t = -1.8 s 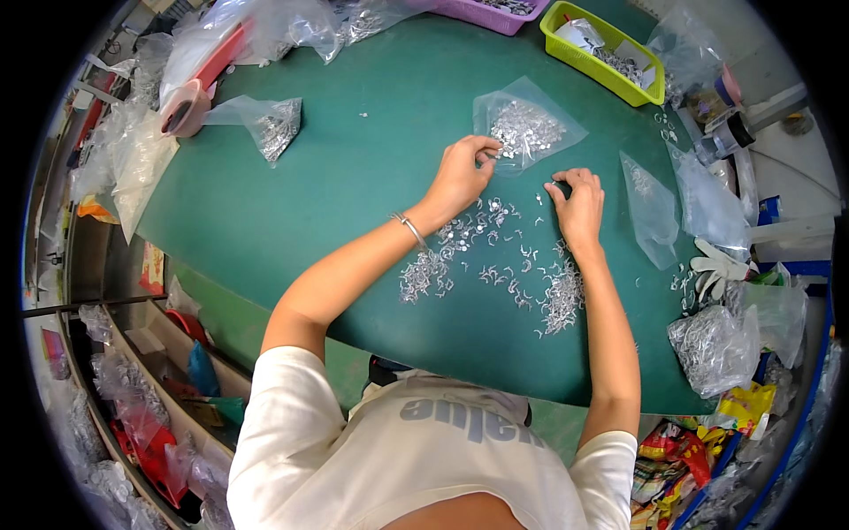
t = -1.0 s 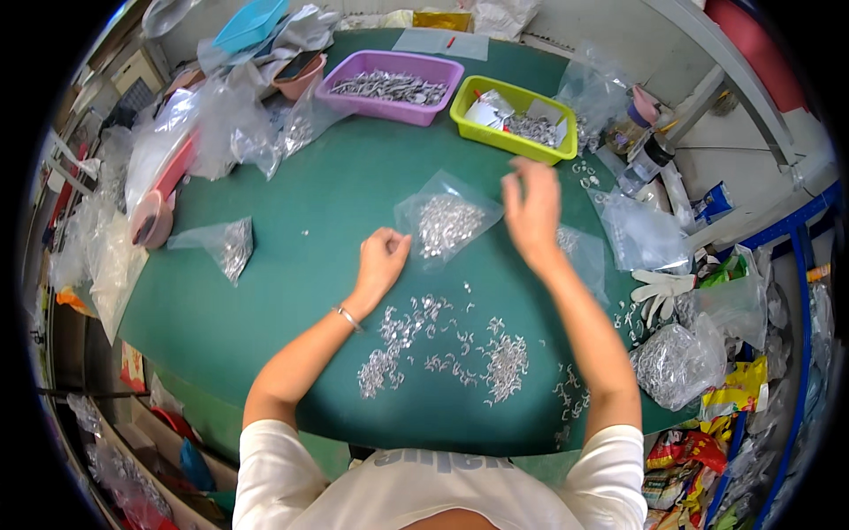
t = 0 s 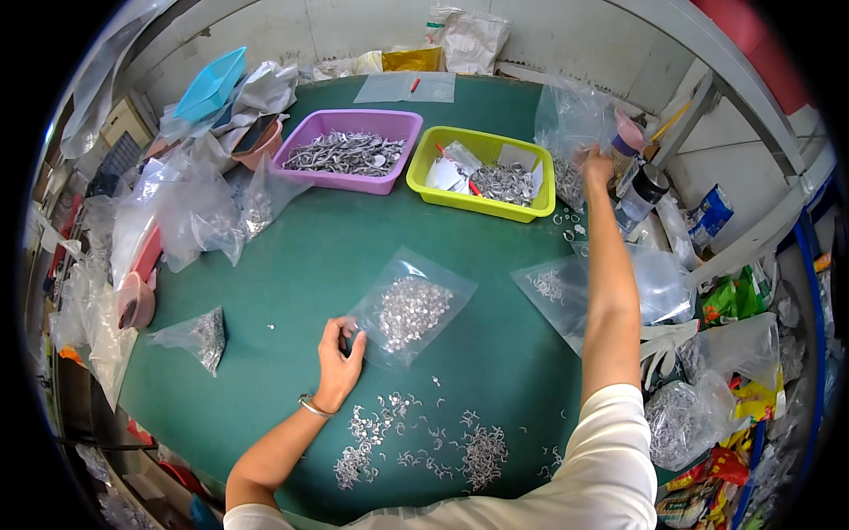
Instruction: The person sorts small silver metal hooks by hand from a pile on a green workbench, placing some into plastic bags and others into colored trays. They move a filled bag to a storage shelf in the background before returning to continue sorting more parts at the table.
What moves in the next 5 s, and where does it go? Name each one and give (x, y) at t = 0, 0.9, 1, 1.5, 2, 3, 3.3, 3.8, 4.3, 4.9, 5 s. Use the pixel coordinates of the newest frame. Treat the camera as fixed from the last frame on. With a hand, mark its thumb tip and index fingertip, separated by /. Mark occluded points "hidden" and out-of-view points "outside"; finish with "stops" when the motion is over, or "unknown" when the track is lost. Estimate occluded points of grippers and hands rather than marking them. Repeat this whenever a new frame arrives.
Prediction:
left hand: (363, 335)/(354, 325) (364, 334)/(357, 328) (363, 332)/(356, 328) (398, 425)/(405, 409) (399, 436)/(400, 410) (390, 471)/(405, 455) (407, 470)/(418, 449) (409, 488)/(422, 468) (406, 491)/(421, 476) (419, 478)/(433, 468) (441, 478)/(456, 467)
right hand: (590, 139)/(585, 145) (570, 148)/(575, 152) (562, 153)/(573, 151) (429, 397)/(429, 373) (422, 448)/(416, 418) (464, 456)/(458, 440) (452, 486)/(442, 458) (485, 468)/(484, 446) (502, 471)/(503, 458) (487, 484)/(484, 465) (488, 485)/(484, 466)

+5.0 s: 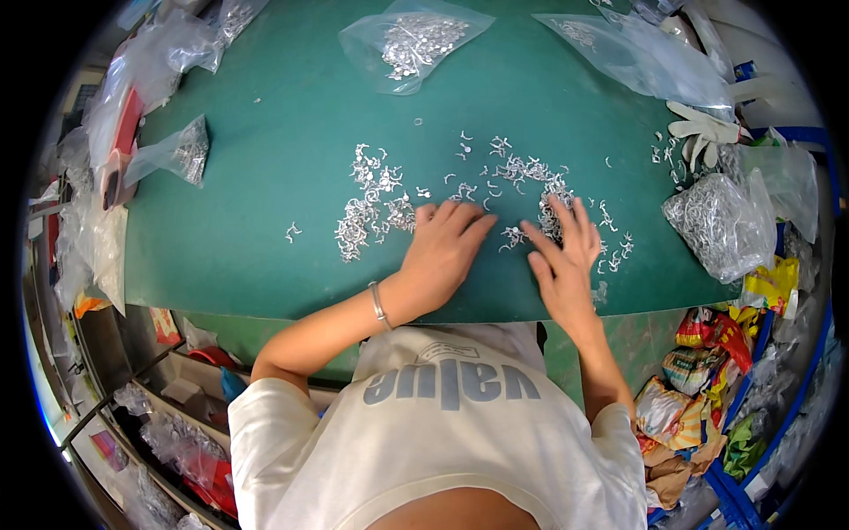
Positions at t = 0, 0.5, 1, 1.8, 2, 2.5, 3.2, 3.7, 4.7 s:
left hand: (473, 240)/(492, 222) (502, 242)/(514, 230) (523, 218)/(532, 206) (506, 225)/(509, 218) (480, 251)/(486, 242) (461, 276)/(469, 261) (427, 201)/(431, 188) (459, 269)/(462, 260) (406, 249)/(402, 239)
right hand: (530, 253)/(525, 226) (548, 233)/(552, 210) (561, 237)/(560, 219) (562, 235)/(566, 230) (558, 234)/(561, 228) (494, 266)/(495, 260) (520, 211)/(518, 189) (487, 162)/(485, 152) (461, 242)/(447, 224)

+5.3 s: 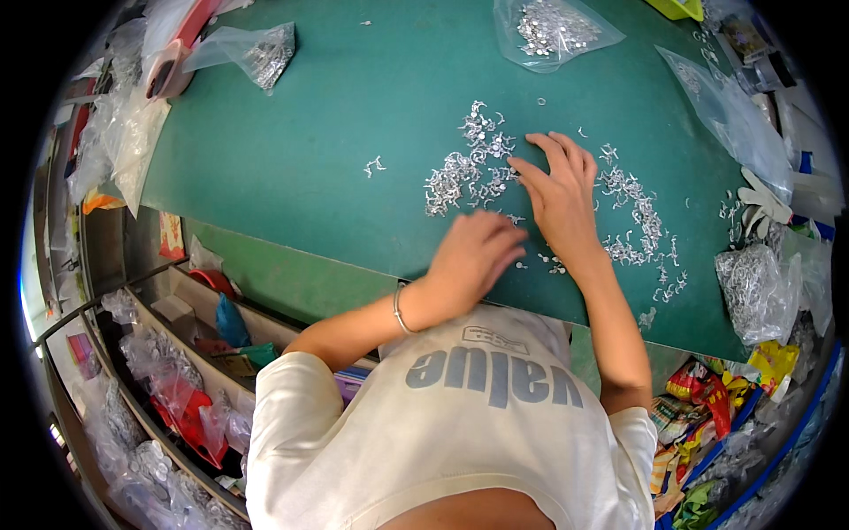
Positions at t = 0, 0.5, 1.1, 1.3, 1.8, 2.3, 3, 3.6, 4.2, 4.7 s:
handful of small silver parts: hidden (547, 262) (547, 262) (547, 262) (537, 253) (538, 257) (537, 256) (464, 304) (456, 157) hidden
left hand: (514, 253)/(521, 237) (489, 192)/(489, 184) (474, 219)/(481, 203) (496, 237)/(505, 220) (516, 278)/(527, 261) (496, 289)/(519, 297) (502, 275)/(526, 288) (479, 285)/(493, 296) (474, 158)/(473, 153) (472, 130)/(470, 127)
right hand: (525, 179)/(520, 163) (540, 205)/(541, 197) (511, 191)/(512, 181) (543, 233)/(545, 224) (558, 273)/(551, 250) (543, 273)/(535, 253) (546, 276)/(544, 244) (517, 269)/(511, 242) (528, 194)/(526, 165) (511, 181)/(508, 169)

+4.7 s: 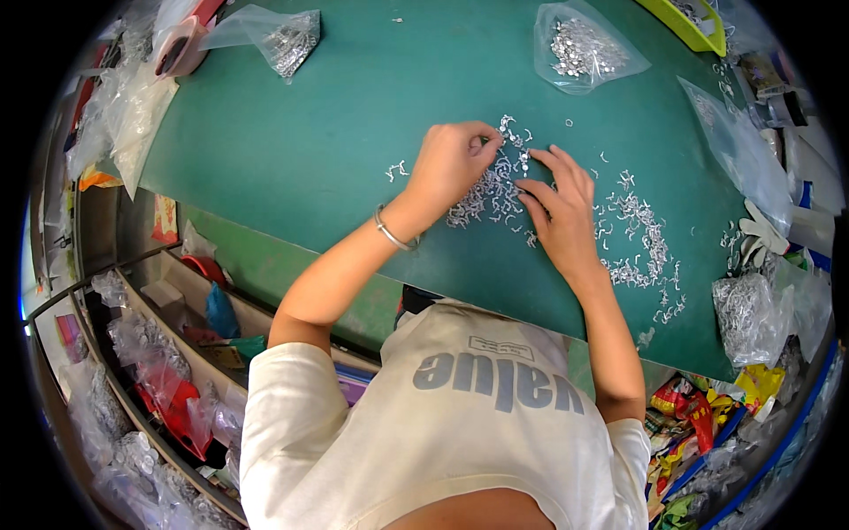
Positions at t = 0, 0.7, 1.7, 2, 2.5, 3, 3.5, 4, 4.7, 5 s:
handful of small silver parts: hidden hidden (494, 203) (486, 135) (482, 127) (468, 122) (461, 139) (454, 157) (486, 147) hidden
left hand: (497, 143)/(494, 139) (517, 174)/(519, 167) (518, 174)/(527, 194) (503, 143)/(500, 138) (504, 136)/(504, 134) (502, 115)/(496, 132) (478, 124)/(489, 136) (470, 130)/(488, 134) (483, 110)/(510, 118) (547, 19)/(554, 29)
right hand: (530, 198)/(528, 185) (548, 204)/(552, 195) (538, 183)/(541, 172) (535, 168)/(540, 160) (540, 166)/(545, 159) (540, 161)/(544, 156) (513, 134)/(509, 121) (514, 139)/(518, 131) (531, 126)/(533, 112) (584, 102)/(611, 93)

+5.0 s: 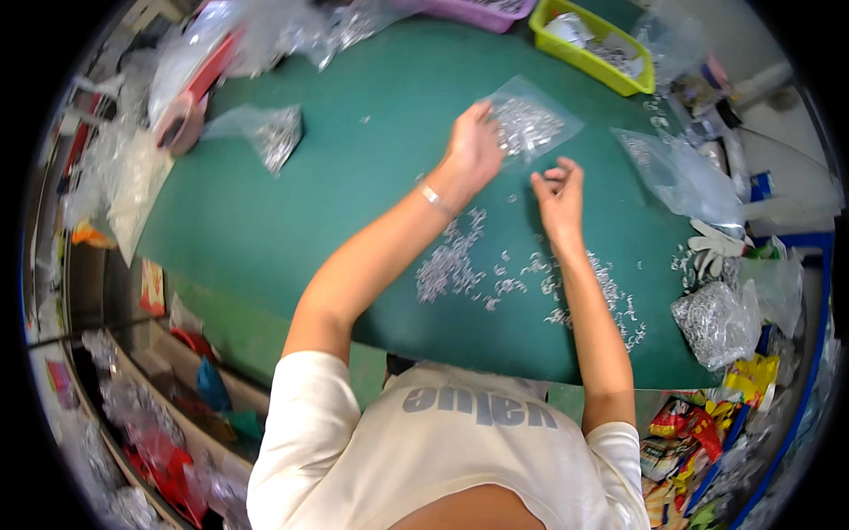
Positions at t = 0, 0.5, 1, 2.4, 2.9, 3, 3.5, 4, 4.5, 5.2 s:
clear plastic bag of round silver parts: (528, 123) (517, 117) (522, 107) (509, 51) (602, 294) (598, 305) (593, 311) (624, 251) (612, 277) (705, 158)
left hand: (487, 108)/(497, 112) (501, 81)/(489, 106) (496, 62)/(489, 74) (503, 21)/(512, 20) (629, 265)/(648, 266) (624, 275)/(636, 248) (647, 318)/(638, 302) (630, 233)/(618, 178) (667, 222)/(638, 198) (711, 105)/(701, 117)
right hand: (527, 175)/(551, 160) (534, 133)/(532, 143) (655, 75)/(664, 80) (617, 347)/(628, 338) (642, 325)/(602, 287) (639, 323)/(608, 298) (627, 301)/(605, 282) (651, 247)/(636, 239) (638, 269)/(631, 261) (654, 239)/(631, 237)

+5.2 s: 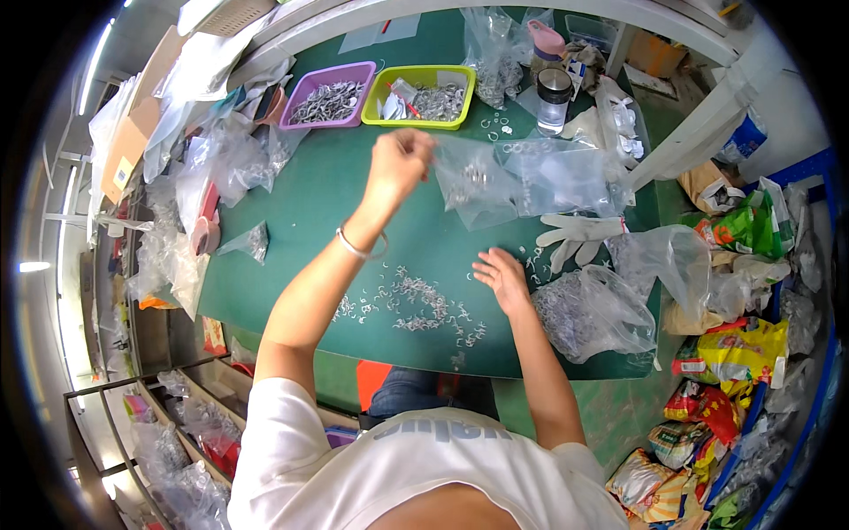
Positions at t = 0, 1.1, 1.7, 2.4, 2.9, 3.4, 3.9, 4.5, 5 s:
clear plastic bag of round silver parts: (472, 176) (498, 133) (495, 137) hidden hidden hidden (568, 376) (542, 361) (503, 312)
left hand: (434, 139)/(435, 153) (475, 113)/(468, 116) (485, 116)/(468, 118) (550, 138)/(534, 126) (528, 130)/(519, 135) (547, 289)/(529, 286) (588, 349)/(591, 315) (529, 373)/(543, 346) (479, 315)/(491, 321)
right hand: (491, 250)/(489, 249) (477, 228)/(469, 231) (468, 243)/(466, 241) (508, 401)/(507, 396) (534, 400)/(533, 393) (535, 375)/(581, 353) (585, 394)/(595, 375) (576, 364)/(566, 351) (526, 337)/(535, 317)

